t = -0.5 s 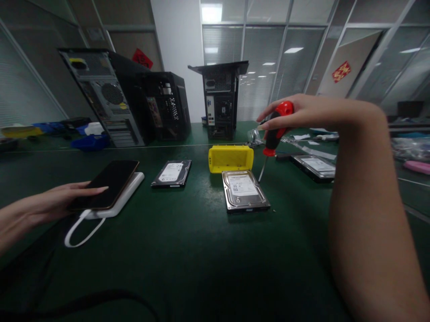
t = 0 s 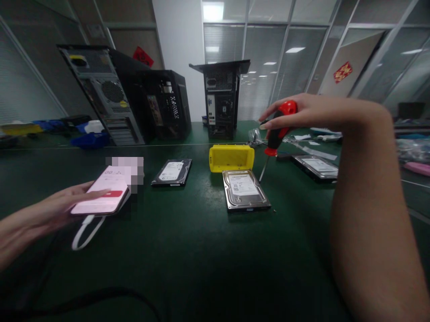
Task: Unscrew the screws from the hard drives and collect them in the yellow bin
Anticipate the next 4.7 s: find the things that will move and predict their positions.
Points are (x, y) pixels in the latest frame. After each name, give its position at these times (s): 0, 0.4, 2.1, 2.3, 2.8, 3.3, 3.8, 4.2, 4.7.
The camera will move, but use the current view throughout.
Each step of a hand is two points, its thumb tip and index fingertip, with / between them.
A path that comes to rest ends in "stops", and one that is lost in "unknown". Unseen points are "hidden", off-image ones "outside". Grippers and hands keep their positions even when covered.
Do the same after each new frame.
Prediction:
right hand: (266, 128)/(259, 122) (266, 127)/(260, 123) (265, 127)/(259, 123) (265, 126)/(260, 123) (265, 128)/(260, 124) (264, 129)/(258, 124) (265, 129)/(259, 124) (261, 127)/(268, 126) (261, 128)/(260, 126)

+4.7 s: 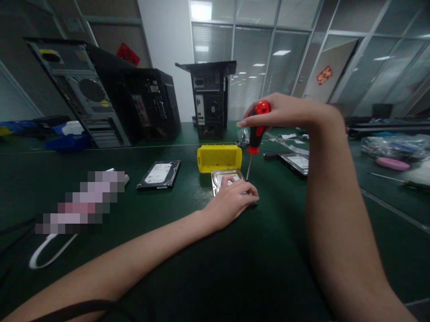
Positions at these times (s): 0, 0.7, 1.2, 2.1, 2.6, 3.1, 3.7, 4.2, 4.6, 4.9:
red and black screwdriver: (256, 135) (256, 136) (255, 136) (255, 137) (265, 126) (270, 139) (266, 141) stops
right hand: (244, 129)/(244, 126) (244, 130)/(242, 126) (239, 130)/(241, 127) (242, 130)/(243, 126) (254, 113)/(254, 114) (255, 126)/(256, 127) (253, 130)/(251, 130) (252, 131)/(248, 129) stops

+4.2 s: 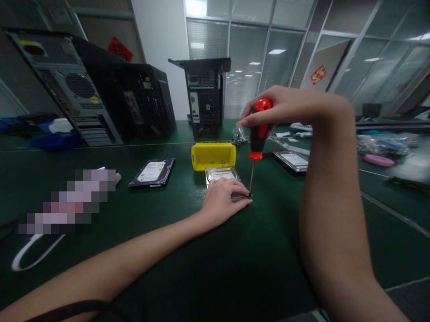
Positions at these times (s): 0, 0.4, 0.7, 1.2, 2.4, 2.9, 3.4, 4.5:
right hand: (245, 128)/(241, 126) (243, 128)/(240, 127) (243, 128)/(241, 127) (244, 128)/(240, 126) (232, 113)/(245, 129) (236, 118)/(236, 125) (237, 122)/(241, 128) (238, 122)/(242, 126)

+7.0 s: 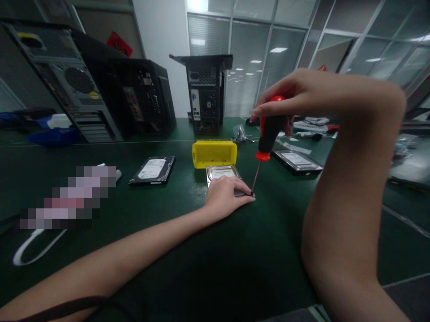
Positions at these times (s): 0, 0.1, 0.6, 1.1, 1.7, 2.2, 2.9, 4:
right hand: (254, 117)/(256, 120) (253, 116)/(256, 120) (252, 116)/(254, 121) (254, 117)/(255, 121) (257, 116)/(259, 121) (256, 116)/(259, 120) (254, 117)/(258, 121) (251, 121)/(265, 127)

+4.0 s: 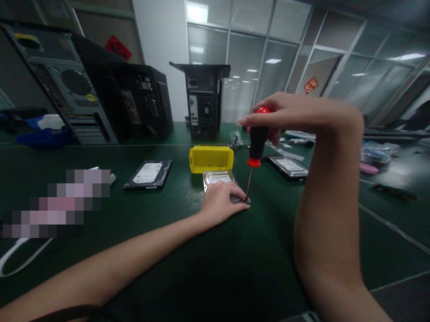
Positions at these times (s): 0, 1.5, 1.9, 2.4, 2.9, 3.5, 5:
right hand: (242, 131)/(255, 136) (253, 141)/(251, 136) (252, 139)/(252, 137) (251, 137)/(253, 133) (240, 133)/(252, 130) (237, 131)/(248, 130) (241, 133)/(245, 131)

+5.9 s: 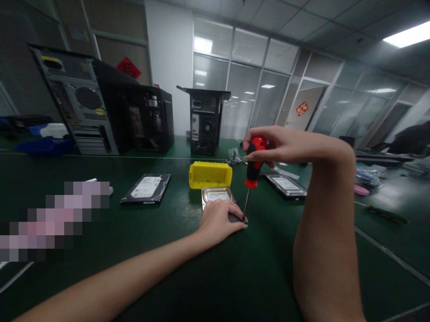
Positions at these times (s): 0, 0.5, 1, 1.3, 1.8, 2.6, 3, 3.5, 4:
right hand: (247, 161)/(246, 154) (249, 162)/(248, 154) (249, 162)/(248, 155) (249, 162)/(247, 154) (250, 162)/(247, 155) (245, 162)/(246, 154) (242, 164)/(249, 155) (241, 149)/(248, 157) (243, 151)/(249, 158)

